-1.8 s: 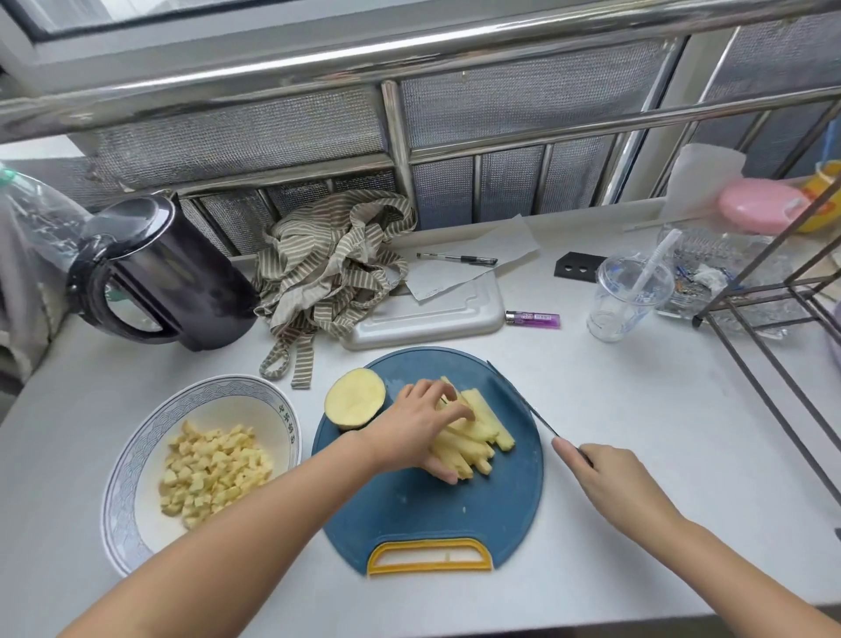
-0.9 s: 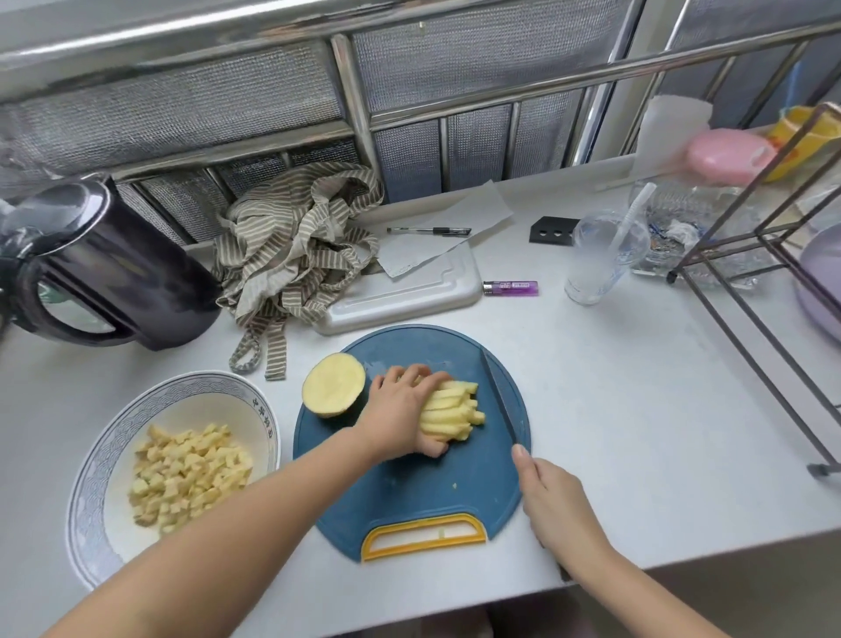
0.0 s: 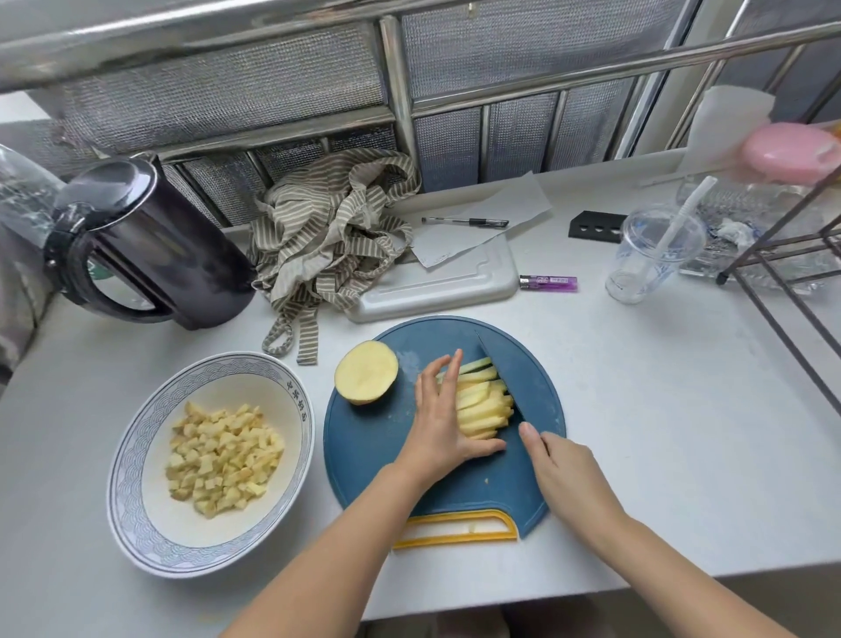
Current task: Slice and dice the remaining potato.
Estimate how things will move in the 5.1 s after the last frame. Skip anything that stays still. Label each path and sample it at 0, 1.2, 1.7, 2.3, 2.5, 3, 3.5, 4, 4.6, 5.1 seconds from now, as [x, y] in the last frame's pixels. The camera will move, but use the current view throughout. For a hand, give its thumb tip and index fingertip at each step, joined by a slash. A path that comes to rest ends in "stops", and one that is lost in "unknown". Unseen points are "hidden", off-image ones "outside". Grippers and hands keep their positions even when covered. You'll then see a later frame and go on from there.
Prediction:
black kitchen knife: [516, 408] [517, 395] [513, 393] [536, 398] [538, 400] [536, 404] [523, 400] [517, 401] [517, 399] [521, 421]
left hand: [506, 443]/[462, 350] [408, 430]/[413, 411] [429, 418]/[424, 419] [458, 379]/[457, 375] [460, 376]/[455, 347] [485, 444]/[461, 363] [509, 446]/[462, 374] [510, 442]/[461, 371] [497, 415]/[472, 375] [499, 426]/[472, 389]
right hand: [523, 423]/[541, 471] [526, 413]/[549, 461] [525, 416]/[551, 464] [543, 406]/[565, 449] [547, 403]/[566, 448] [544, 403]/[562, 449] [537, 407]/[571, 445] [528, 415]/[556, 460] [527, 411]/[556, 457] [539, 434]/[575, 480]

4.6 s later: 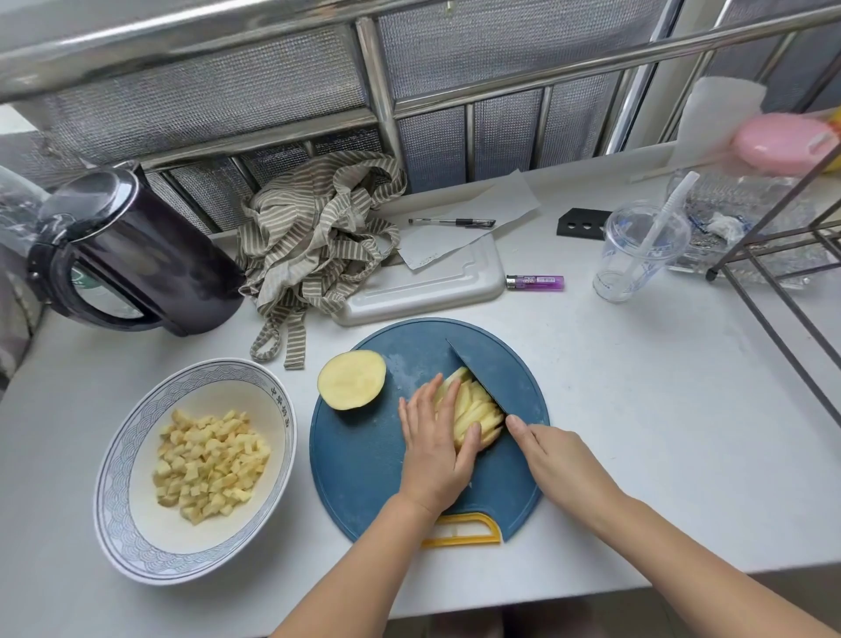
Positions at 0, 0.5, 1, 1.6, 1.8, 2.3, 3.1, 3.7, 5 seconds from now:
black kitchen knife: [499, 403] [501, 425] [512, 424] [510, 418] [509, 418] [501, 417] [493, 402] [521, 415] [493, 414]
left hand: [479, 419]/[456, 378] [483, 429]/[456, 392] [484, 427]/[463, 393] [484, 418]/[463, 395] [484, 421]/[464, 395] [483, 424]/[465, 394] [485, 423]/[466, 393] [468, 414]/[458, 390] [472, 422]/[453, 395]
right hand: [509, 414]/[538, 460] [518, 437]/[554, 483] [527, 430]/[560, 480] [527, 425]/[556, 470] [525, 424]/[557, 465] [518, 427]/[547, 467] [511, 409]/[531, 456] [536, 414]/[570, 459] [510, 423]/[543, 469]

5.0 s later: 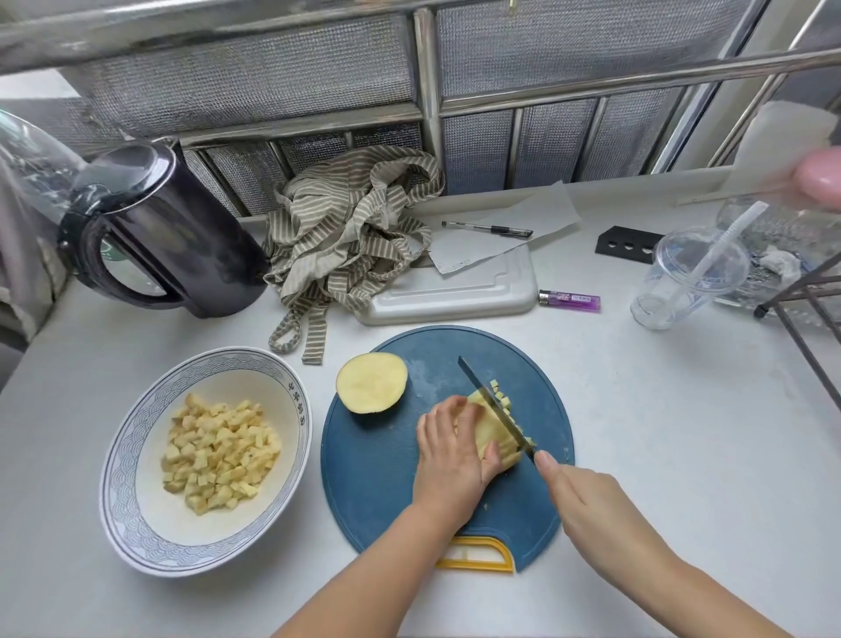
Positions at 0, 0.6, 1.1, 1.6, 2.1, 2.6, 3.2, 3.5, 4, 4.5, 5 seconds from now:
black kitchen knife: [520, 438] [520, 438] [512, 431] [522, 430] [532, 450] [536, 430] [534, 381] [523, 387] [512, 391] [518, 384] [525, 392]
left hand: [493, 441]/[474, 410] [491, 443]/[475, 407] [492, 444]/[478, 407] [492, 443]/[477, 414] [493, 439]/[475, 412] [493, 440]/[475, 413] [468, 368]/[464, 353] [487, 329]/[497, 329] [524, 360]/[521, 382] [518, 338]/[510, 359] [497, 335]/[502, 344]
right hand: [538, 450]/[571, 505] [534, 446]/[555, 501] [528, 437]/[542, 489] [538, 436]/[567, 481] [551, 459]/[583, 509] [548, 428]/[576, 482] [542, 367]/[570, 420] [522, 396]/[567, 418] [518, 393]/[538, 392] [523, 389]/[541, 387] [538, 400]/[561, 403]

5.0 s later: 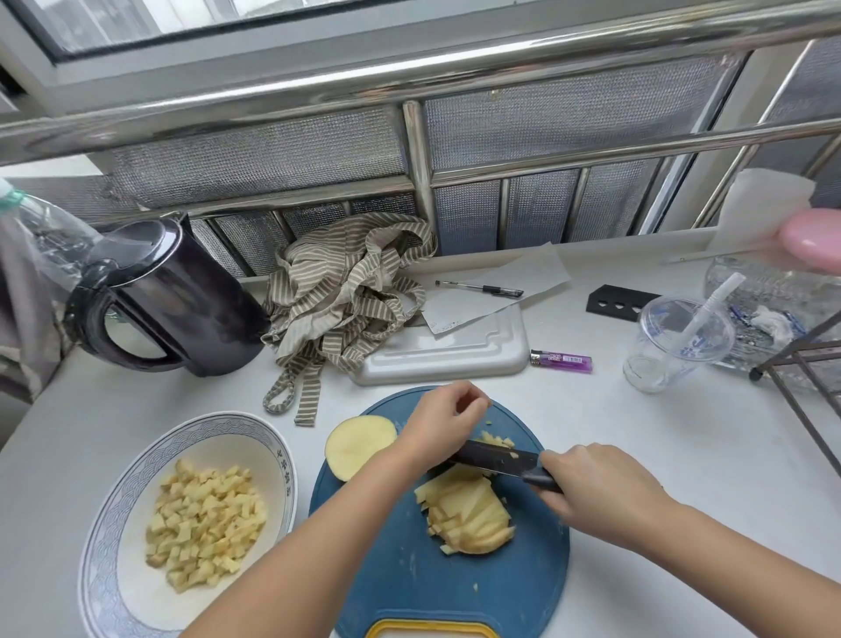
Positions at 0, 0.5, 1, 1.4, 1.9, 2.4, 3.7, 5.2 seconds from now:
black kitchen knife: [513, 462] [513, 457] [518, 463] [545, 472] [539, 504] [518, 534] [506, 533] [506, 540]
left hand: [484, 401]/[489, 410] [462, 384]/[458, 412] [528, 415]/[525, 445] [447, 390]/[451, 389] [477, 498]/[470, 482] [484, 502]/[463, 462] [464, 493]/[453, 470] [461, 491]/[451, 473]
right hand: [526, 471]/[549, 475] [530, 468]/[557, 470] [535, 472]/[559, 471] [554, 495]/[603, 520] [562, 530]/[608, 574] [543, 567]/[573, 617] [523, 553]/[546, 614] [523, 557]/[555, 623]

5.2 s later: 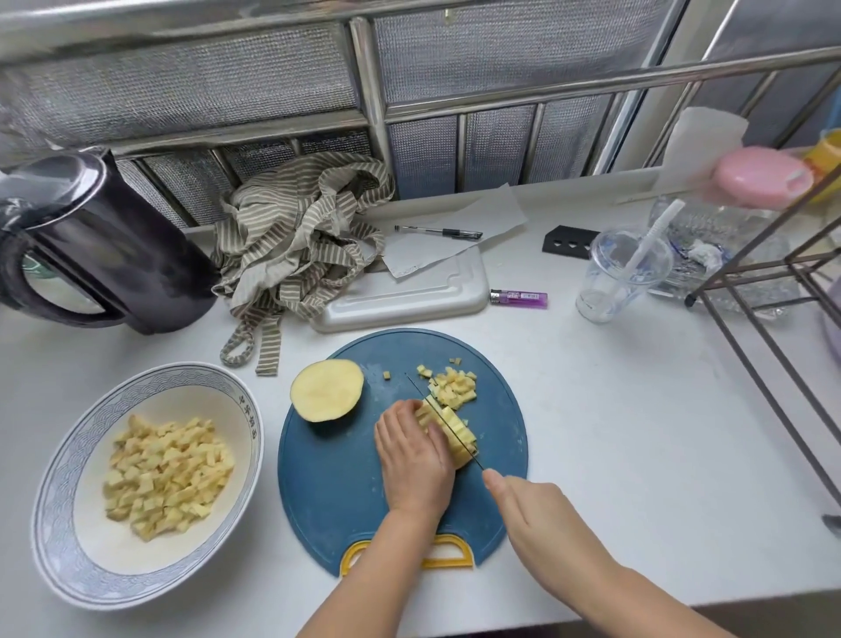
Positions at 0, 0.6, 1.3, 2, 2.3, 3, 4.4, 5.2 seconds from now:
black kitchen knife: [470, 455] [460, 454] [455, 443] [466, 449] [464, 460] [460, 459] [464, 458] [450, 457]
left hand: [428, 421]/[418, 407] [427, 423]/[417, 408] [429, 424]/[417, 407] [429, 416]/[416, 407] [424, 419]/[413, 408] [422, 419]/[415, 412] [411, 415]/[405, 406] [410, 411]/[406, 420]
right hand: [486, 468]/[516, 519] [478, 468]/[498, 518] [470, 451]/[489, 499] [485, 463]/[511, 515] [479, 474]/[506, 527] [470, 469]/[492, 521] [478, 465]/[502, 524] [460, 467]/[481, 530]

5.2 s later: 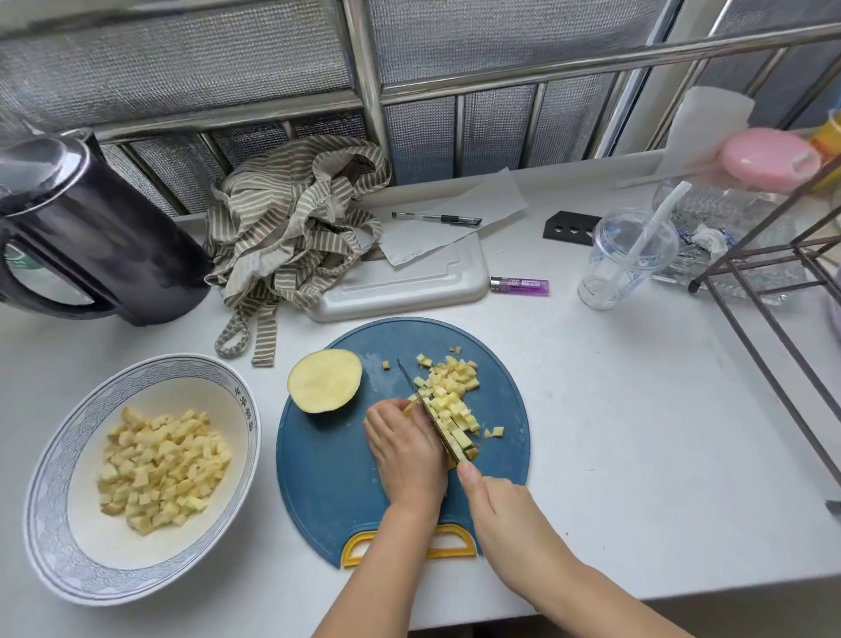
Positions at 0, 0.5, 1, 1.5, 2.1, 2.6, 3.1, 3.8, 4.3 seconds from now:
black kitchen knife: [452, 447] [446, 443] [442, 442] [457, 440] [444, 452] [435, 448] [437, 444] [434, 446] [444, 454]
right hand: [462, 457]/[484, 521] [458, 448]/[474, 509] [452, 450]/[461, 508] [464, 432]/[484, 482] [455, 456]/[472, 520] [445, 454]/[458, 518] [446, 445]/[459, 507] [443, 449]/[448, 512] [456, 446]/[468, 506]

